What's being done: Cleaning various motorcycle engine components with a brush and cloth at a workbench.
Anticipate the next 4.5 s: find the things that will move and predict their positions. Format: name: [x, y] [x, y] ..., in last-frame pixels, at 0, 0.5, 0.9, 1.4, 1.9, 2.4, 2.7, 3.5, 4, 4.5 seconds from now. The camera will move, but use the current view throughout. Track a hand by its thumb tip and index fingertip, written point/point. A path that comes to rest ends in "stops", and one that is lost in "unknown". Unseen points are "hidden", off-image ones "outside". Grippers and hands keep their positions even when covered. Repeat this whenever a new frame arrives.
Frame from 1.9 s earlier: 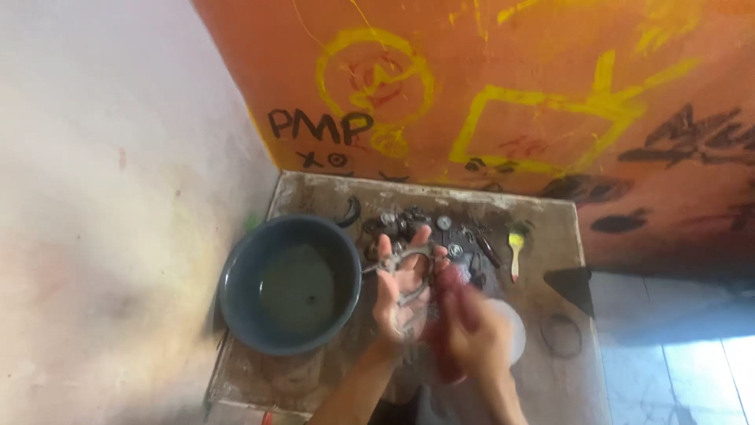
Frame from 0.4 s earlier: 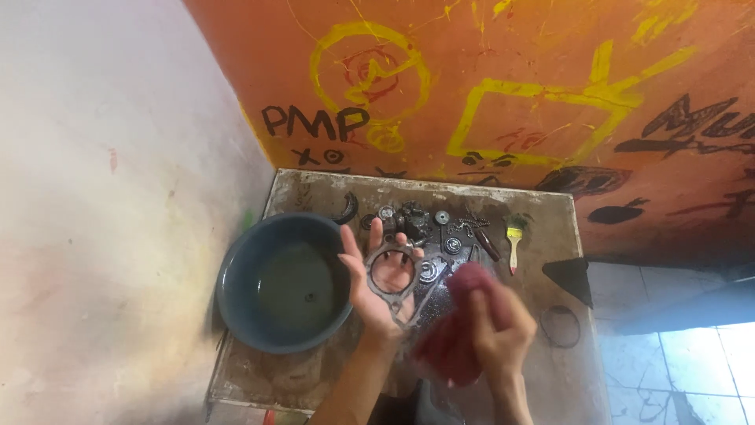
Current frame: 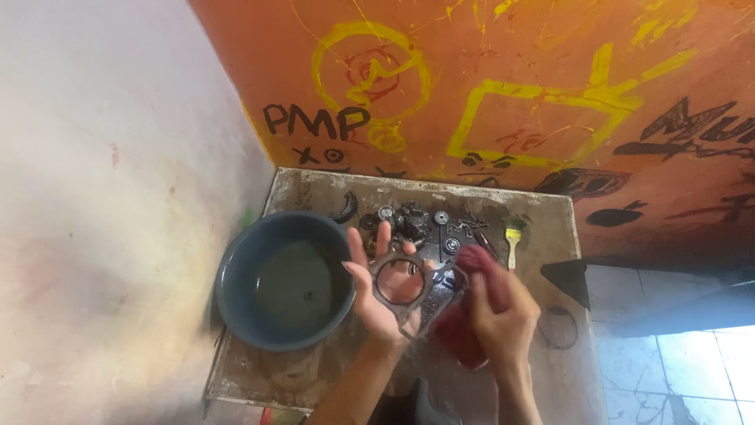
metal cylinder gasket: [418, 292] [424, 286] [426, 286] [423, 282] [421, 278] [412, 286] [411, 283] [436, 281] hidden hidden
red cloth: [473, 306] [439, 333] [455, 310] [452, 305] [427, 322] [440, 325] [436, 321] [453, 352] [459, 302] [471, 309]
left hand: [348, 266]/[357, 228] [358, 267]/[395, 231] [382, 277]/[435, 236] [401, 273]/[451, 236] [383, 259]/[430, 226] [352, 254]/[412, 222] [350, 251]/[412, 224] [417, 266]/[428, 233] [457, 308]/[463, 245] [456, 330]/[464, 264]
right hand: [468, 293]/[472, 282] [432, 342]/[425, 327] [451, 305]/[443, 287] [439, 303]/[443, 279] [439, 310]/[435, 292] [455, 311]/[450, 294] [448, 315]/[446, 299] [469, 304]/[461, 295] [458, 287]/[474, 269] [460, 289]/[460, 280]

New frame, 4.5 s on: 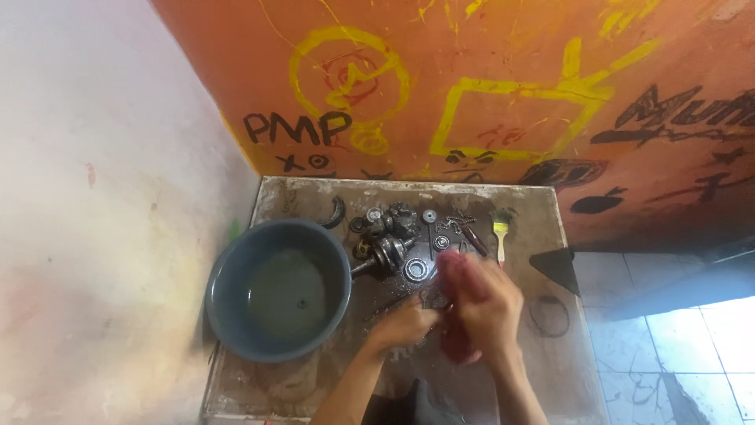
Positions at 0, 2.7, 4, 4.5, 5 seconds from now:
red cloth: [461, 300] hidden [378, 338] [391, 327] [398, 334]
silver footpeg with black bracket: hidden [433, 268] [356, 281] [361, 314] [358, 302]
left hand: [449, 321]/[452, 257] [436, 290]/[444, 293] [353, 300]/[376, 278] [352, 294]/[365, 291] [357, 296]/[371, 291]

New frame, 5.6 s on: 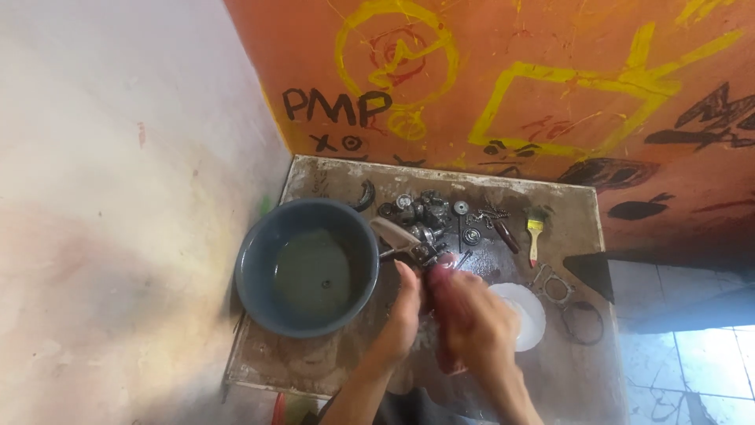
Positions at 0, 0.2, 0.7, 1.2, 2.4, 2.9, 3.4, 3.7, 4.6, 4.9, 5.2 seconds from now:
red cloth: [449, 309] [454, 309] [459, 309] [466, 322] [427, 316] [413, 325] [414, 320] [426, 312] [475, 314] [465, 315] [471, 313]
silver footpeg with black bracket: [415, 249] [418, 249] [411, 265] [430, 287] [446, 268] [442, 269] [446, 278] [436, 264] [430, 300] stops
left hand: [395, 265]/[451, 259] [398, 271]/[459, 280] [423, 280]/[424, 246] [438, 292]/[446, 270] [405, 268]/[432, 249] [382, 261]/[456, 272] [383, 267]/[443, 260] [393, 268]/[428, 249] [433, 311]/[412, 276] [438, 318]/[431, 301] [434, 312]/[427, 292]
right hand: [447, 299]/[446, 277] [453, 295]/[441, 279] [460, 311]/[454, 290] [466, 308]/[467, 299] [434, 332]/[423, 318] [439, 338]/[422, 324] [439, 338]/[420, 320] [440, 331]/[428, 314] [478, 292]/[472, 279] [472, 301]/[458, 289] [472, 304]/[463, 284]

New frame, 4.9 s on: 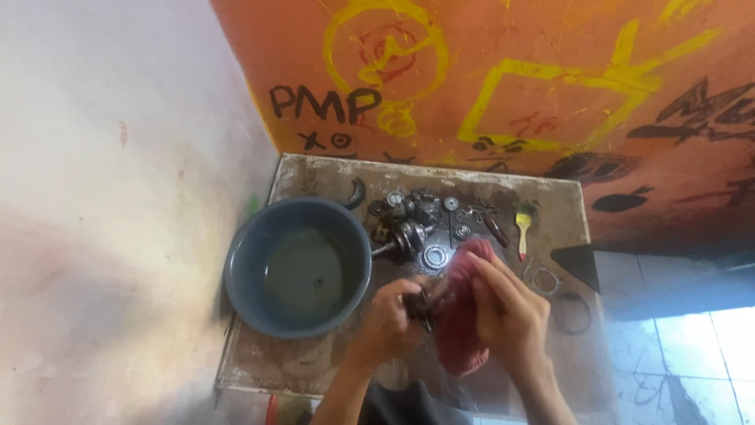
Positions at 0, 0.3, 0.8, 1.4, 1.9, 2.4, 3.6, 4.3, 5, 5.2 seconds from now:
red cloth: [462, 309] [469, 307] [471, 313] [473, 290] [460, 314] [472, 309] [445, 294] [476, 327] [469, 346] [467, 336]
silver footpeg with black bracket: [425, 301] [426, 296] [422, 290] [429, 313] [444, 295] [436, 303] [428, 304] [433, 316] [420, 307] [409, 283]
left hand: [434, 312]/[428, 295] [431, 307]/[424, 287] [431, 312]/[415, 279] [414, 281]/[451, 288] [432, 311]/[433, 262] [432, 353]/[459, 289] [430, 356]/[448, 324] [429, 363]/[453, 321] [427, 379]/[458, 284] [408, 308]/[444, 249]
right hand: [469, 295]/[456, 284] [469, 298]/[461, 278] [480, 292]/[471, 276] [481, 282]/[480, 258] [476, 276]/[475, 256] [499, 284]/[504, 276] [462, 304]/[441, 291] [461, 310]/[455, 295] [473, 359]/[475, 352] [461, 317]/[467, 287]

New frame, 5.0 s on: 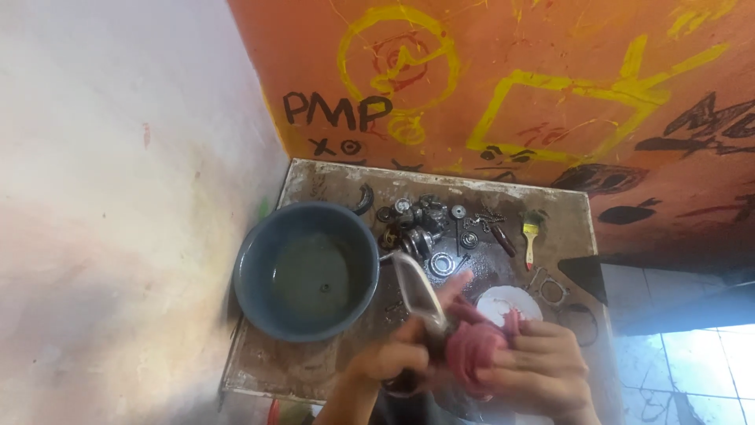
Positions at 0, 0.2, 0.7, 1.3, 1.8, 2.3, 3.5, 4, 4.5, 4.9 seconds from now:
red cloth: [477, 349] [474, 340] [473, 325] [459, 328] [483, 313] [503, 324] [502, 338] [491, 360] [476, 369] [492, 349]
silver footpeg with black bracket: [427, 311] [417, 286] [422, 277] [434, 271] [435, 279] [460, 281] [463, 288] [465, 288] [465, 287] [455, 287]
left hand: [434, 382]/[466, 288] [416, 310]/[451, 253] [415, 271]/[452, 283] [420, 259]/[473, 261] [428, 273]/[467, 274] [447, 277]/[481, 290] [454, 289]/[489, 299] [450, 279]/[486, 295] [452, 272]/[475, 289] [460, 277]/[480, 293]
right hand: [480, 363]/[482, 356] [468, 321]/[475, 291] [466, 314]/[470, 301] [463, 314]/[463, 307] [493, 305]/[495, 300] [486, 345]/[493, 322] [506, 343]/[510, 334] [488, 351]/[499, 349] [477, 364]/[483, 367] [492, 348]/[496, 337]

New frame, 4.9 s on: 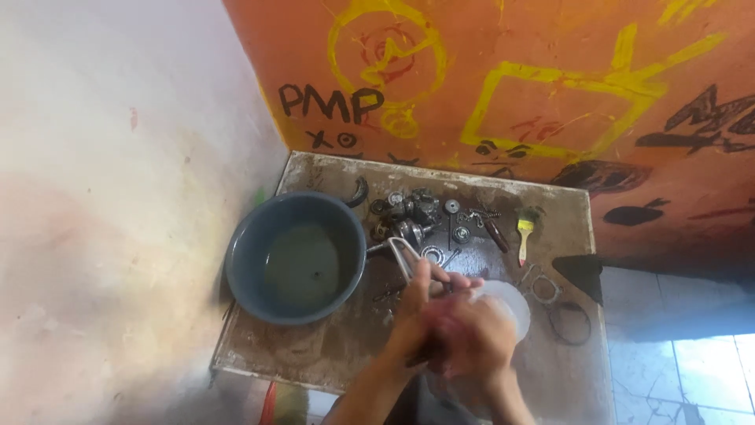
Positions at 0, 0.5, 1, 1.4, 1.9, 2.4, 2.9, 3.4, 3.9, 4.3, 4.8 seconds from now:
red cloth: [444, 329] [433, 336] [447, 309] [426, 355] [449, 306] [465, 302] [470, 301] [467, 295] [429, 306] [452, 294] [475, 355]
silver footpeg with black bracket: [416, 272] [420, 270] [426, 268] [416, 275] [435, 277] [453, 289] [449, 300] [439, 295] [417, 314] [425, 307] [441, 301]
left hand: [421, 262]/[441, 278] [415, 256]/[430, 264] [409, 260]/[436, 245] [393, 252]/[413, 236] [419, 269]/[435, 246] [456, 293]/[463, 272] [439, 288]/[449, 270] [448, 288]/[443, 269] [429, 328]/[420, 279] [436, 321]/[419, 281] [446, 310]/[437, 282]
right hand: [443, 329]/[448, 318] [432, 345]/[442, 328] [448, 300]/[449, 290] [431, 355]/[430, 337] [461, 294]/[459, 286] [484, 289]/[478, 285] [478, 285]/[477, 278] [472, 284]/[478, 278] [431, 301]/[435, 288] [449, 285]/[447, 282] [479, 334]/[476, 330]

